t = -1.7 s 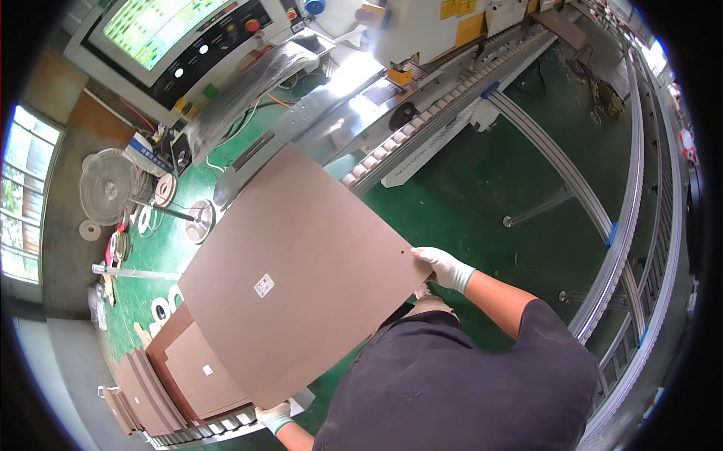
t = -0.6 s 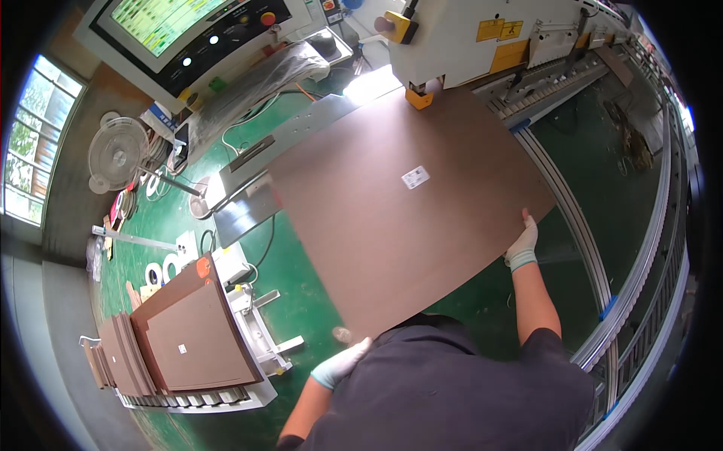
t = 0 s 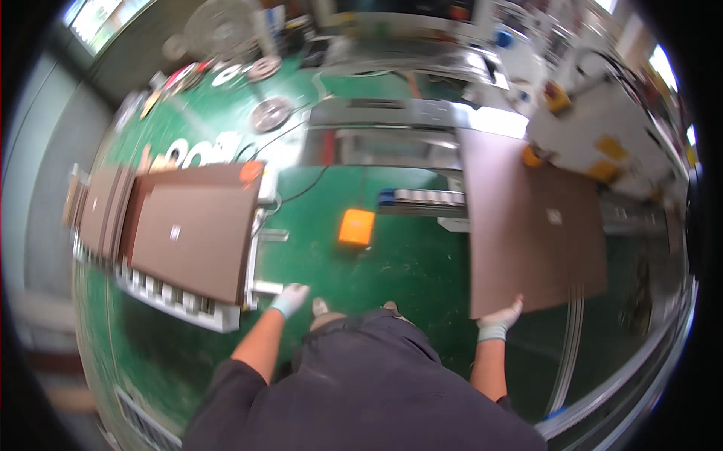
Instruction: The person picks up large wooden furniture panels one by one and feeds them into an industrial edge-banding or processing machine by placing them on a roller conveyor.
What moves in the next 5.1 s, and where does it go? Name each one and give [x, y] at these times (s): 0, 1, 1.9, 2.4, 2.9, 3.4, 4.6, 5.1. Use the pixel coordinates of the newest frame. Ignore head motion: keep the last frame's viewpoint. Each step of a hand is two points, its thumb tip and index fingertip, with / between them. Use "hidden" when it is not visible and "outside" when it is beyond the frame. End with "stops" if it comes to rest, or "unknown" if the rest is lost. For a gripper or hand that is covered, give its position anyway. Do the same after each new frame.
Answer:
square brown wooden panel: [537, 220] [588, 246] stops
long grooved brown wooden panel: [190, 235] [175, 245] [164, 241] [245, 228] [285, 222] [396, 198] [515, 192] [537, 201]
left hand: [304, 291]/[302, 292] [237, 309]/[244, 314] [220, 295]/[241, 292] [191, 271]/[205, 267] [193, 269]/[200, 264] [232, 248]/[242, 243] [392, 179]/[386, 171] [365, 171]/[357, 142]
right hand: [521, 293]/[507, 278] [323, 304]/[328, 302] [248, 290]/[256, 294] [350, 269]/[354, 266] [411, 274]/[410, 276] [413, 254]/[400, 253] [519, 254]/[508, 250] [522, 257]/[514, 252]

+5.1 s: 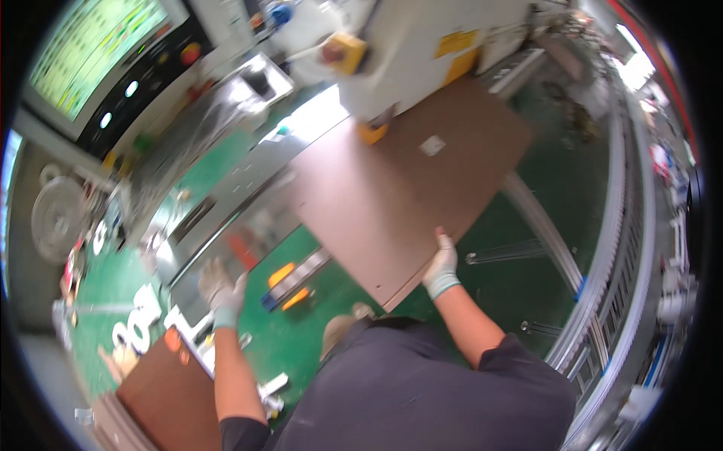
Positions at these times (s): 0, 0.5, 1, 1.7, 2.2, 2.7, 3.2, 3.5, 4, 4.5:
long grooved brown wooden panel: [407, 180] [481, 137] [481, 137] hidden hidden hidden hidden hidden hidden hidden
stack of brown wooden panels: [116, 426] [116, 426] [116, 426] [116, 426] [116, 426] [116, 426] [116, 426] [158, 447] outside outside
left hand: [240, 280]/[213, 262] [237, 273]/[209, 259] [309, 384]/[301, 381] outside/[358, 449] outside outside outside outside outside outside
right hand: [437, 228]/[426, 226] [379, 250]/[373, 255] [354, 317]/[350, 324] [252, 418]/[253, 414] [221, 432]/[229, 434] [188, 439]/[193, 441] [173, 432]/[179, 433] [164, 425]/[170, 422] outside/[167, 447] outside

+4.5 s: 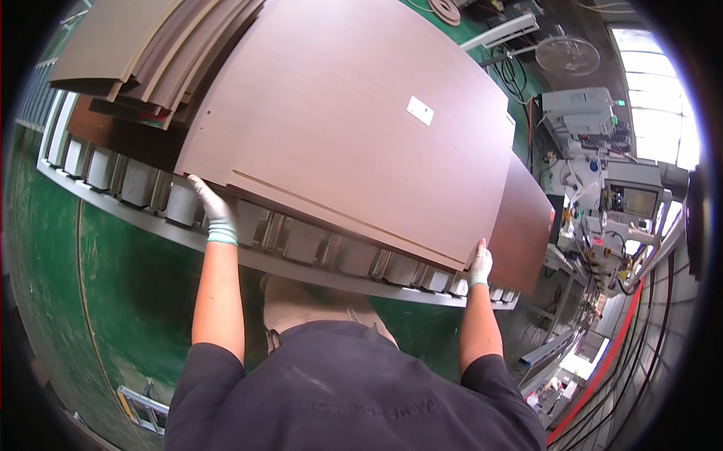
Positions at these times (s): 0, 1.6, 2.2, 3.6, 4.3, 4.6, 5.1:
wide grooved brown wooden panel: [378, 130] [419, 159] [434, 160] [428, 135] [395, 117] hidden hidden
stack of brown wooden panels: [361, 203] [418, 187] [424, 180] [331, 203] [272, 187] hidden hidden
left hand: [190, 176]/[207, 165] [234, 227]/[249, 218] [264, 199]/[274, 194] [275, 49]/[276, 58] [275, 55]/[269, 70] unknown
right hand: [482, 243]/[476, 249] [444, 234]/[444, 227] [470, 243]/[452, 226] [402, 270]/[404, 264] [393, 325]/[389, 324] [388, 360]/[386, 358] [360, 383]/[357, 382]

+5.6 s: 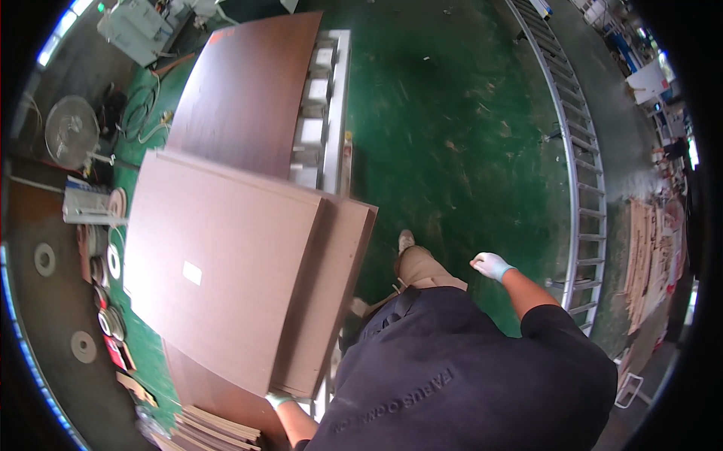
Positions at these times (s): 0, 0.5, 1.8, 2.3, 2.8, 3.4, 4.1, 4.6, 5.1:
wide grooved brown wooden panel: hidden hidden hidden hidden [219, 105] [222, 80] [231, 107] [228, 106] [233, 99]
stack of brown wooden panels: hidden hidden hidden hidden [241, 66] [248, 38] [246, 41] [235, 41] [253, 31]
right hand: [471, 263]/[475, 263] [412, 99]/[411, 102] outside outside outside [196, 34]/[194, 40] [180, 95]/[188, 97] [172, 98]/[180, 100] [185, 81]/[190, 86]

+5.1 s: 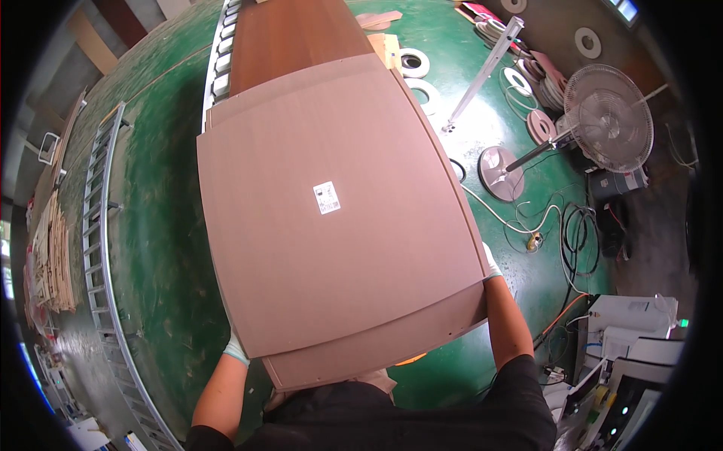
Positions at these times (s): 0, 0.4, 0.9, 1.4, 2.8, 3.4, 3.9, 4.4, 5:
wide grooved brown wooden panel: [333, 209] [241, 257] [251, 309] [201, 297] [265, 410] outside [105, 430] outside outside
stack of brown wooden panels: [378, 342] [339, 352] [266, 356] [200, 332] [257, 337] [274, 370] stops
left hand: [248, 301]/[269, 294] [234, 298]/[251, 289] [191, 254]/[210, 257] [186, 196]/[201, 203] [208, 214]/[221, 213] [211, 309]/[222, 308] [160, 309]/[177, 306] [149, 302]/[165, 301] [207, 359]/[223, 356]
right hand: [465, 238]/[456, 238] [458, 271]/[447, 265] [393, 323]/[391, 310] [318, 365]/[326, 355] [358, 372]/[375, 364] [314, 392]/[322, 400] [255, 395]/[267, 394] [312, 406]/[326, 402] outside

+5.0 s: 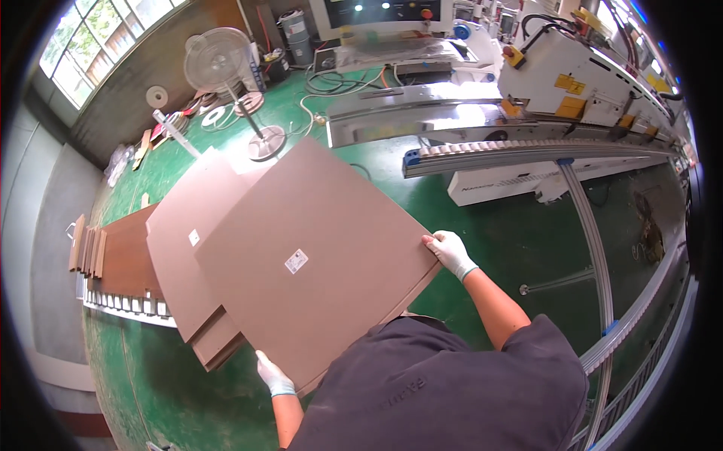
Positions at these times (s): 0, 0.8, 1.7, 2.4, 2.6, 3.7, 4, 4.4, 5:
wide grooved brown wooden panel: [311, 262] [363, 156] [530, 115] [530, 142] [509, 142] stops
square brown wooden panel: [186, 239] [186, 239] [186, 239] [186, 239] [186, 239] [230, 260] [258, 291] [262, 311] [300, 243]
left hand: [255, 349]/[267, 342] [298, 242]/[305, 241] [410, 208]/[415, 214] [364, 259]/[369, 263] [319, 290]/[325, 291] [319, 315]/[332, 308] [307, 386]/[319, 378] [264, 408]/[274, 403] [229, 324]/[242, 327]
right hand: [424, 239]/[437, 250] [422, 262]/[420, 266] [469, 243]/[463, 243] [529, 225]/[519, 224] [416, 227]/[421, 236] [340, 303]/[355, 302] [321, 282]/[322, 278] [311, 252]/[323, 254] [396, 236]/[404, 250]

